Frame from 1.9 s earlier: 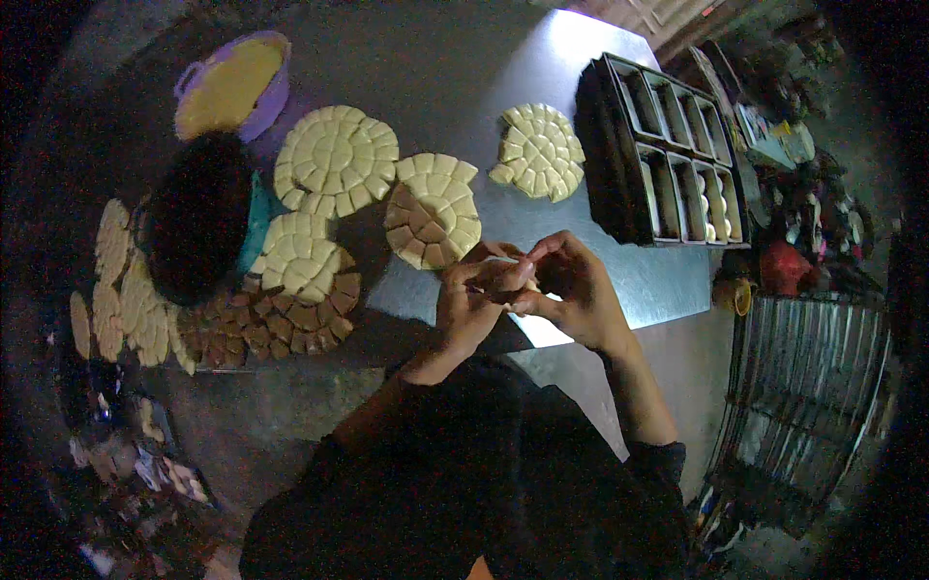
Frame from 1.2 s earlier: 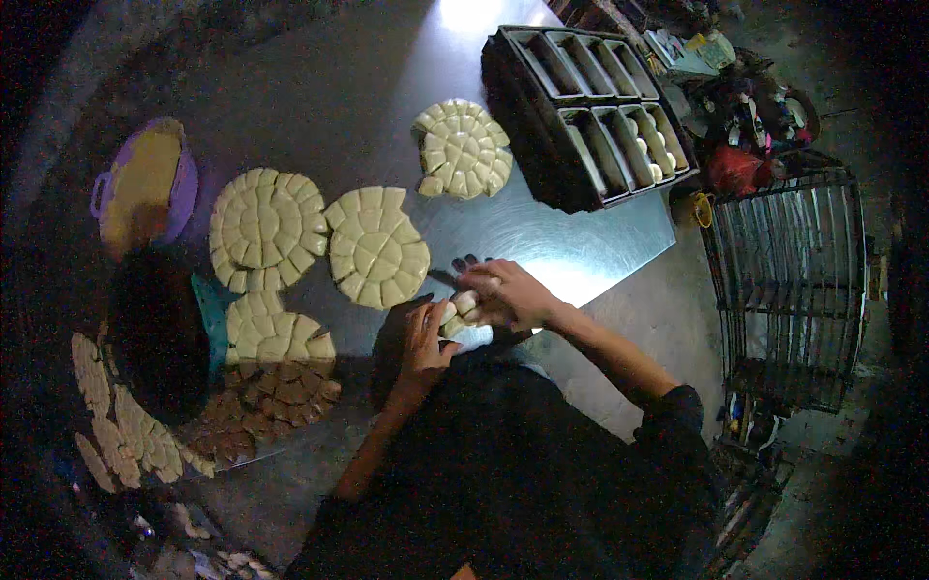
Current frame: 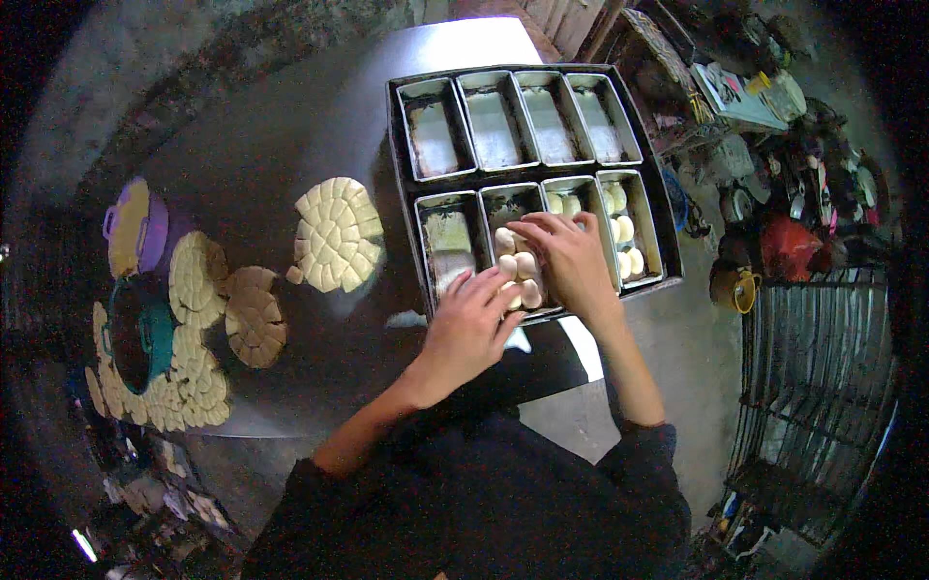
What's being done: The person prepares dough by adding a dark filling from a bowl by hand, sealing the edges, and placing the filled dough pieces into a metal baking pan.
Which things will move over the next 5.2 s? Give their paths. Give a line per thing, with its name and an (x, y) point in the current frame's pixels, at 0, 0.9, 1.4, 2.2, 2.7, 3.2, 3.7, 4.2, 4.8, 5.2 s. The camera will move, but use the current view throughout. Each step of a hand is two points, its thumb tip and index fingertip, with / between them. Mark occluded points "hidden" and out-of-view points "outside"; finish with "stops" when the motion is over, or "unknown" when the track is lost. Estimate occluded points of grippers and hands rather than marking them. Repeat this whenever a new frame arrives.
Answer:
cluster of filled dough buns: (517, 270) (524, 238) (503, 276) stops
pale dough piece: hidden hidden (325, 292) (310, 273) (216, 357) (164, 414) (162, 354) (149, 396) (210, 428) (261, 457)
left hand: (518, 316)/(514, 289) (552, 345)/(545, 313) (363, 384)/(356, 372) (273, 366)/(269, 354) (259, 495)/(225, 449) (183, 420)/(169, 398) (190, 427)/(196, 405) (159, 416)/(172, 400) (223, 450)/(210, 421) (252, 437)/(257, 428)
right hand: (534, 253)/(517, 227) (535, 251)/(515, 242) (320, 298)/(314, 288) (314, 277)/(316, 259) (239, 429)/(233, 380) (151, 416)/(141, 387) (152, 357)/(172, 352) (140, 390)/(138, 363) (232, 448)/(209, 436) (273, 486)/(249, 477)

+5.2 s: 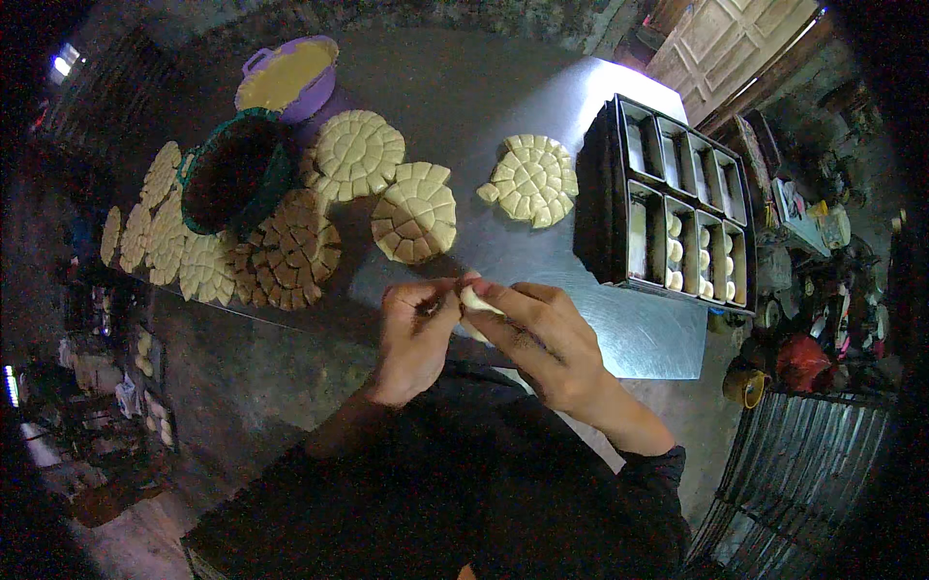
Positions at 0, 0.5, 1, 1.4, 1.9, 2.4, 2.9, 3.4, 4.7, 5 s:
pale dough piece: (476, 304) (371, 294) (332, 255) (436, 295) (427, 290) stops
pale dough piece: (488, 191) (488, 191) (488, 191) (488, 191) (484, 202) (379, 226) (193, 295) (215, 211) (311, 299) (391, 344)
left hand: (455, 285)/(472, 274) (368, 307)/(377, 278) (330, 256)/(350, 253) (400, 276)/(410, 268) (416, 286)/(412, 272) (377, 250)/(372, 235) (261, 269)/(231, 247) (257, 263)/(265, 255) (338, 321)/(338, 283) (394, 326)/(409, 313)
right hand: (489, 341)/(480, 313) (370, 300)/(370, 270) (322, 281)/(335, 233) (445, 298)/(451, 288) (485, 198)/(489, 188) (390, 241)/(383, 221) (215, 285)/(216, 244) (221, 212)/(240, 210) (356, 321)/(337, 301) (426, 377)/(406, 359)

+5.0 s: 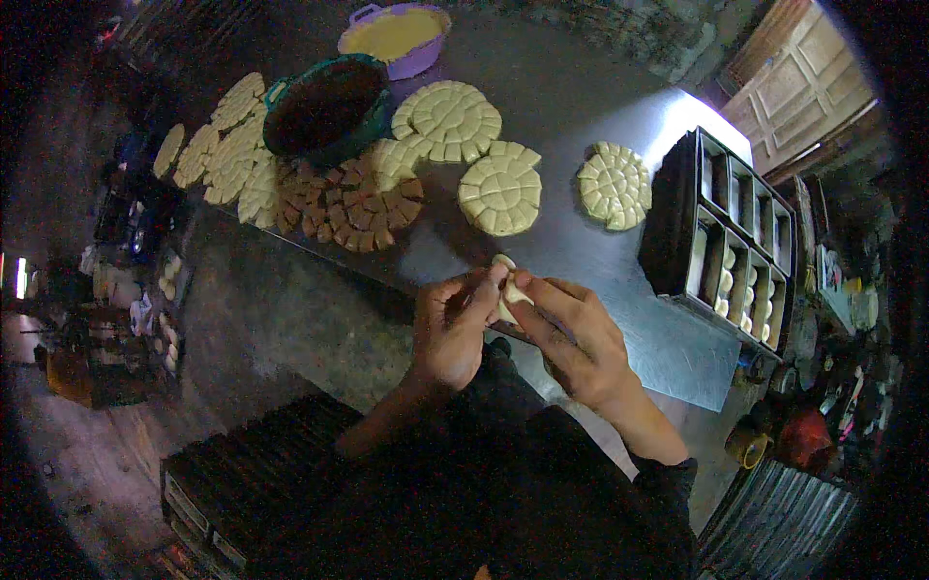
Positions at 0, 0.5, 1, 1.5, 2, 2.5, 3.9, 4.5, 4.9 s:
pale dough piece: (507, 287) (515, 325) (455, 213) (517, 246) hidden hidden hidden hidden hidden
pale dough piece: hidden hidden hidden hidden hidden (629, 177) (402, 46) (357, 137) (444, 194)
left hand: (495, 279)/(510, 270) (514, 325)/(533, 307) (468, 253)/(487, 257) (469, 264)/(474, 252) (508, 278)/(525, 267) (492, 295)/(509, 271) (371, 144)/(385, 139) (329, 147)/(378, 138) (429, 210)/(453, 188)
right hand: (520, 330)/(513, 306) (533, 328)/(538, 306) (454, 269)/(485, 219) (533, 274)/(538, 267) (543, 194)/(551, 182) (613, 181)/(623, 178) (398, 48)/(409, 52) (384, 121)/(400, 90) (482, 214)/(478, 183)

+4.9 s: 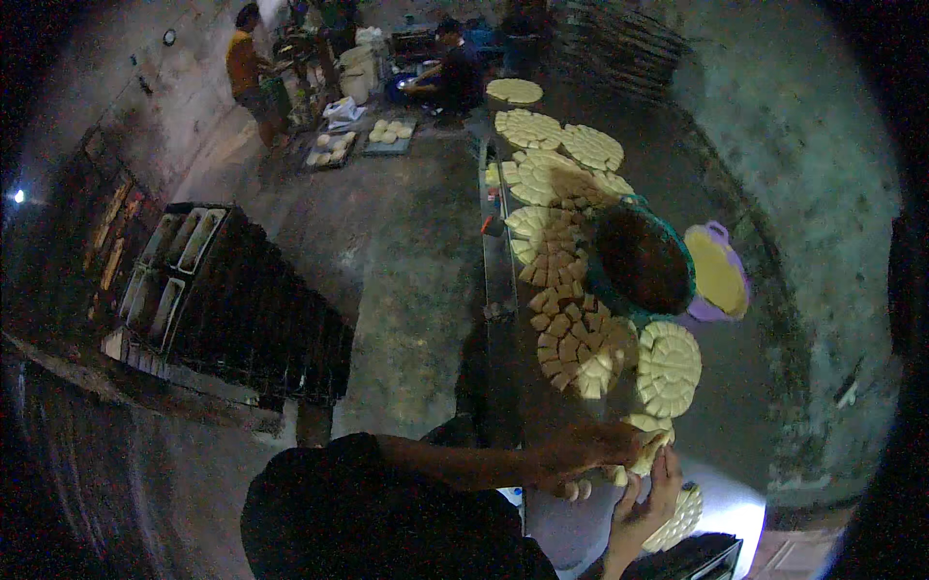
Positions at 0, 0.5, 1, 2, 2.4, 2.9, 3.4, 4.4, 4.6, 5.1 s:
pale dough piece: (647, 451) (617, 522) (609, 465) (570, 511) stops
pale dough piece: (672, 439) (672, 439) (672, 439) (672, 439) (672, 439) (691, 456) (722, 422) (699, 280) (700, 266) (696, 342)
left hand: (632, 447)/(647, 445) (612, 507)/(618, 503) (584, 459)/(595, 463) (556, 456)/(564, 456) (548, 454)/(559, 453) (543, 471)/(551, 462) (670, 459)/(700, 421) (661, 299)/(666, 289) (661, 283)/(665, 282) (655, 345)/(671, 354)
right hand: (635, 474)/(654, 455) (608, 536)/(614, 526) (600, 472)/(621, 459) (556, 525)/(561, 527) (618, 493)/(622, 492) (686, 446)/(693, 450) (687, 430)/(699, 424) (701, 296)/(703, 284) (705, 283)/(714, 279) (667, 387)/(691, 367)

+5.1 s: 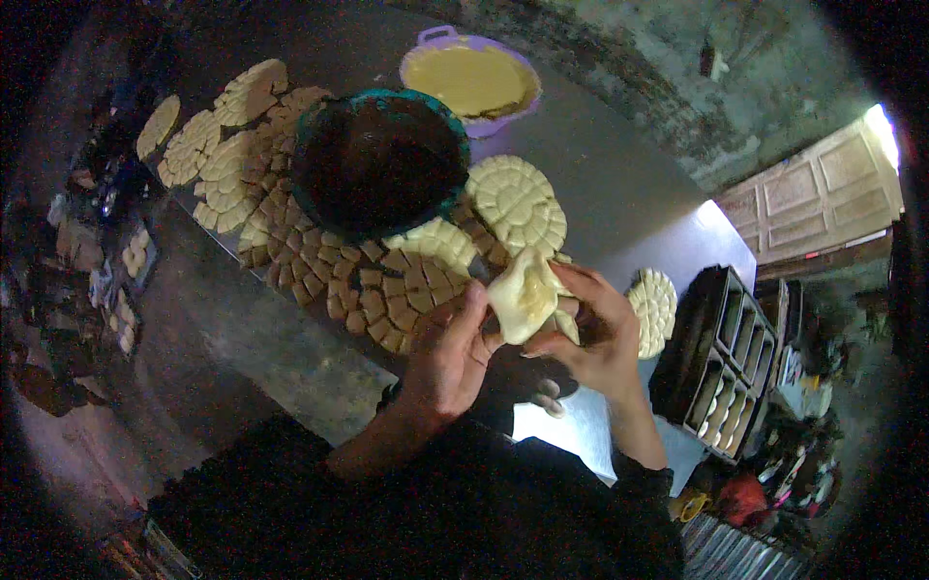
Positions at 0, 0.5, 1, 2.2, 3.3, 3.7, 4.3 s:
pale dough piece: (524, 296) (613, 486) (629, 520) (567, 395) stops
pale dough piece: (562, 263) (562, 263) (562, 263) (562, 263) (597, 324) (461, 244) (486, 122)
left hand: (477, 296)/(505, 274) (579, 448)/(598, 434) (602, 494)/(619, 479) (500, 368)/(502, 345) (587, 403)/(590, 356) (487, 281)/(481, 211) (373, 191)/(364, 171)
right hand: (534, 333)/(544, 282) (598, 496)/(609, 486) (616, 511)/(635, 500) (573, 402)/(597, 378) (568, 352)/(579, 305) (498, 246)/(507, 200) (483, 105)/(482, 106)

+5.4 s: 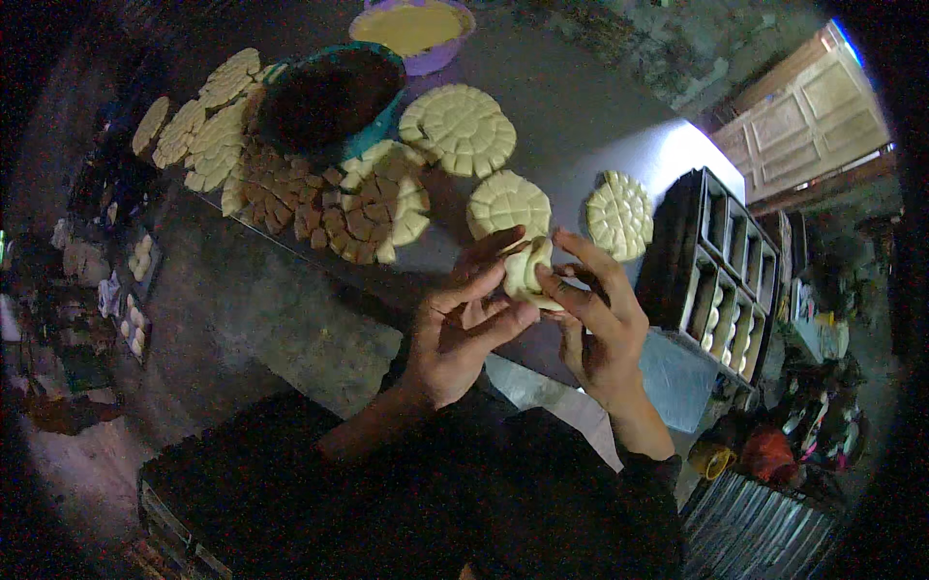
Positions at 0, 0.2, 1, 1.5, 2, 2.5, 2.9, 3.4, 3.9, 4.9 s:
pale dough piece: (530, 273) (558, 347) (507, 345) (475, 302) (546, 329) stops
pale dough piece: hidden hidden hidden hidden (489, 157) (489, 157) (492, 149) (505, 145) (353, 77) (372, 99)
left hand: (522, 313)/(523, 251) (541, 353)/(554, 319) (497, 321)/(516, 308) (474, 302)/(485, 290) (483, 285)/(492, 272) (478, 289)/(475, 274) (466, 307)/(461, 291) (501, 197)/(476, 155) (376, 104)/(376, 79) (362, 140)/(384, 132)
right hand: (541, 305)/(544, 277) (562, 388)/(567, 371) (503, 383)/(506, 321) (464, 318)/(487, 298) (553, 341)/(560, 332) (496, 182)/(480, 173) (487, 156)/(474, 149) (500, 169)/(505, 142) (381, 83)/(391, 58) (400, 93)/(415, 73)

